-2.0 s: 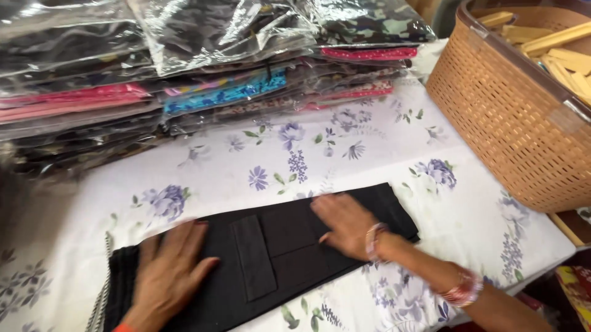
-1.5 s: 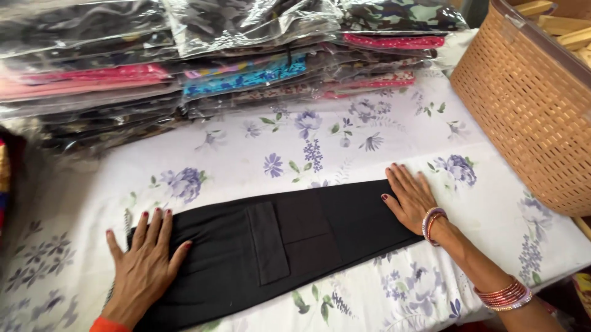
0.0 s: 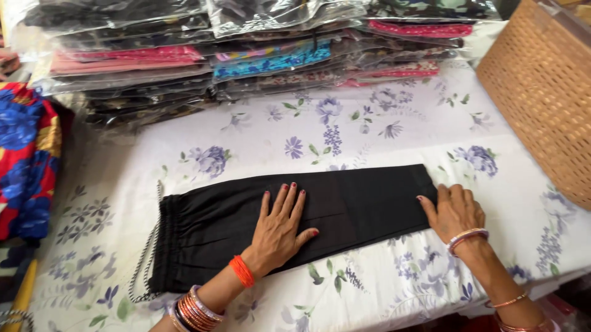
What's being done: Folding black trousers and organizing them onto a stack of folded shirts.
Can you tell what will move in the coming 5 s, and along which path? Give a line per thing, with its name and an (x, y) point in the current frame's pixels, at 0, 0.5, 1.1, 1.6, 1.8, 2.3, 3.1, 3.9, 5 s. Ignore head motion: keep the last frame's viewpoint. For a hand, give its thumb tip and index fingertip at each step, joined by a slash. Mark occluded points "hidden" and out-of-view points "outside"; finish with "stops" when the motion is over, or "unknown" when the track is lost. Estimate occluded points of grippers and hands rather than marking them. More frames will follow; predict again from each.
black cargo trousers with drawstring: (291, 223) (291, 223) (289, 218) (297, 217) (299, 216) (284, 224) (258, 225) (262, 225) (330, 211)
left hand: (315, 229)/(299, 188) (315, 227)/(303, 191) (335, 197)/(337, 177) (350, 179)/(346, 165) (344, 178)/(341, 164) (255, 177)/(277, 165) (336, 223)/(316, 182) (315, 202)/(316, 191) (376, 248)/(361, 206)
right hand: (421, 198)/(443, 188) (420, 194)/(440, 187) (420, 188)/(433, 182) (429, 186)/(432, 160) (423, 181)/(423, 154) (357, 189)/(356, 156) (335, 213)/(335, 177) (360, 202)/(372, 196) (424, 180)/(413, 159)

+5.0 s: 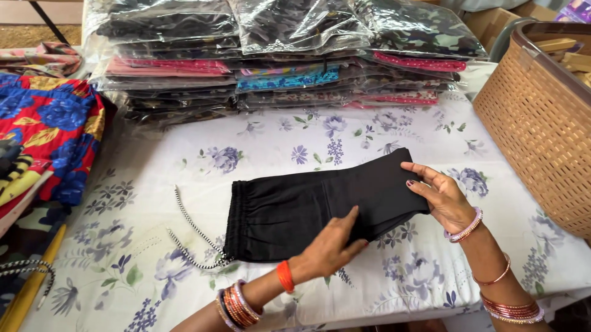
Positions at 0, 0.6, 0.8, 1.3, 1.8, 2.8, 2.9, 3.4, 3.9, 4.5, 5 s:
black cargo trousers with drawstring: (323, 207) (292, 215) (285, 216) (282, 220) (274, 220) (276, 215) (278, 216) (278, 219) (279, 216) (279, 211) (280, 216)
left hand: (362, 244)/(352, 207) (333, 231)/(335, 232) (319, 234)/(331, 240) (287, 265)/(299, 263) (237, 219)/(228, 202) (235, 219)/(231, 203) (235, 219)/(231, 202) (233, 220)/(234, 205) (264, 197)/(260, 173) (310, 221)/(309, 185) (309, 225)/(303, 190)
right hand: (409, 185)/(402, 167) (300, 202)/(293, 188) (279, 210)/(273, 197) (269, 207)/(258, 182) (333, 196)/(328, 183) (321, 201)/(316, 184) (321, 200)/(320, 186) (324, 181)/(322, 173) (307, 196)/(303, 172) (331, 197)/(330, 167) (318, 189)/(321, 185)

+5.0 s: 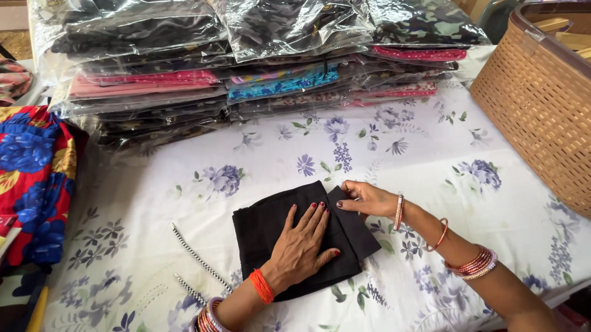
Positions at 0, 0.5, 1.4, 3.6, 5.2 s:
black cargo trousers with drawstring: (300, 240) (291, 245) (297, 242) (222, 247) hidden
left hand: (338, 250)/(324, 210) (331, 216)/(333, 191) (316, 195)/(323, 168) (225, 266)/(233, 236) outside
right hand: (339, 206)/(339, 199) (322, 260)/(321, 233) (326, 318)/(315, 261) (292, 143)/(279, 118) unknown

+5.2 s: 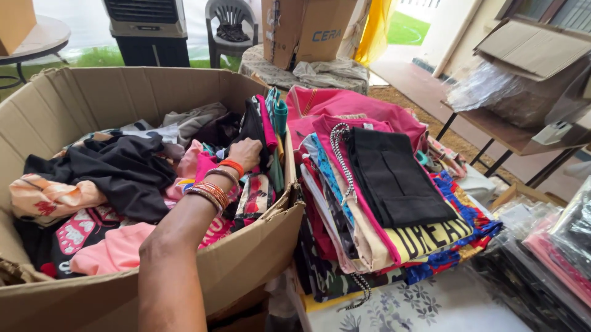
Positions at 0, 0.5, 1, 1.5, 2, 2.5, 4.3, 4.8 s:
black cargo trousers with drawstring: (251, 129) (236, 130) (264, 170) outside outside outside outside outside
left hand: (258, 159)/(255, 153) (228, 76)/(225, 73) (271, 63)/(266, 62) (417, 154)/(394, 147) outside/(405, 290) outside unknown

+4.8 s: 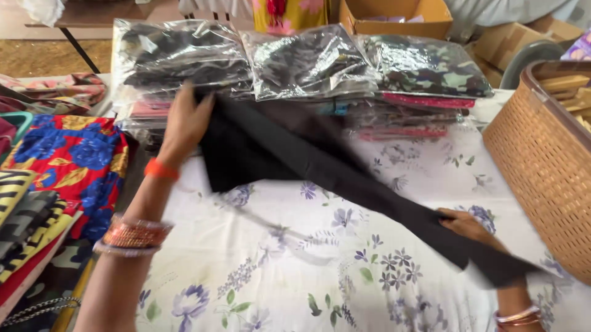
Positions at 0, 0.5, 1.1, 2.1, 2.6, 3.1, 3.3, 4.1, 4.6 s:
black cargo trousers with drawstring: (319, 161) (297, 214) (290, 224) (279, 255) (303, 254) (306, 252) (310, 240) (300, 234) (303, 231)
left hand: (213, 102)/(207, 95) (188, 206)/(191, 211) (188, 220)/(182, 216) (154, 261)/(167, 252) (192, 234)/(201, 213) (206, 233)/(193, 218) (194, 225)/(188, 221) (215, 279)/(182, 246) (204, 264)/(178, 241)
right hand: (442, 225)/(434, 216) (406, 176)/(396, 177) (431, 204)/(422, 198) (384, 193)/(364, 184) (446, 244)/(439, 229) (406, 285)/(404, 274) (424, 219)/(425, 213) (412, 236)/(427, 230) (408, 232)/(426, 221)

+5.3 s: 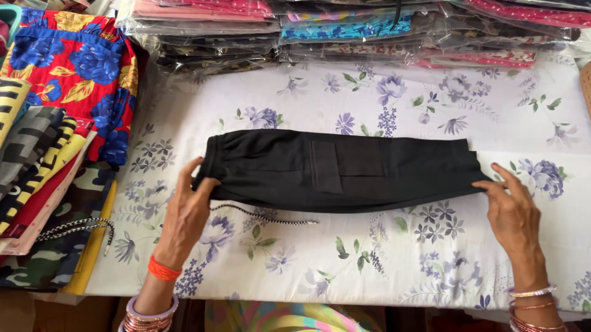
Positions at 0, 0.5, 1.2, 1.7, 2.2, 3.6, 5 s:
black cargo trousers with drawstring: (334, 172) (334, 184) (332, 186) (328, 183) (323, 188) (326, 195) (329, 191)
left hand: (205, 193)/(215, 182) (194, 216)/(206, 177) (150, 243)/(138, 216) (239, 230)/(248, 210) (223, 240)/(236, 225) (248, 156)/(241, 145) (256, 157)/(241, 131)
right hand: (487, 195)/(477, 185) (483, 209)/(472, 199) (493, 207)/(477, 196) (485, 205)/(488, 189) (481, 212)/(475, 197) (459, 173)/(474, 169) (453, 166)/(472, 142)

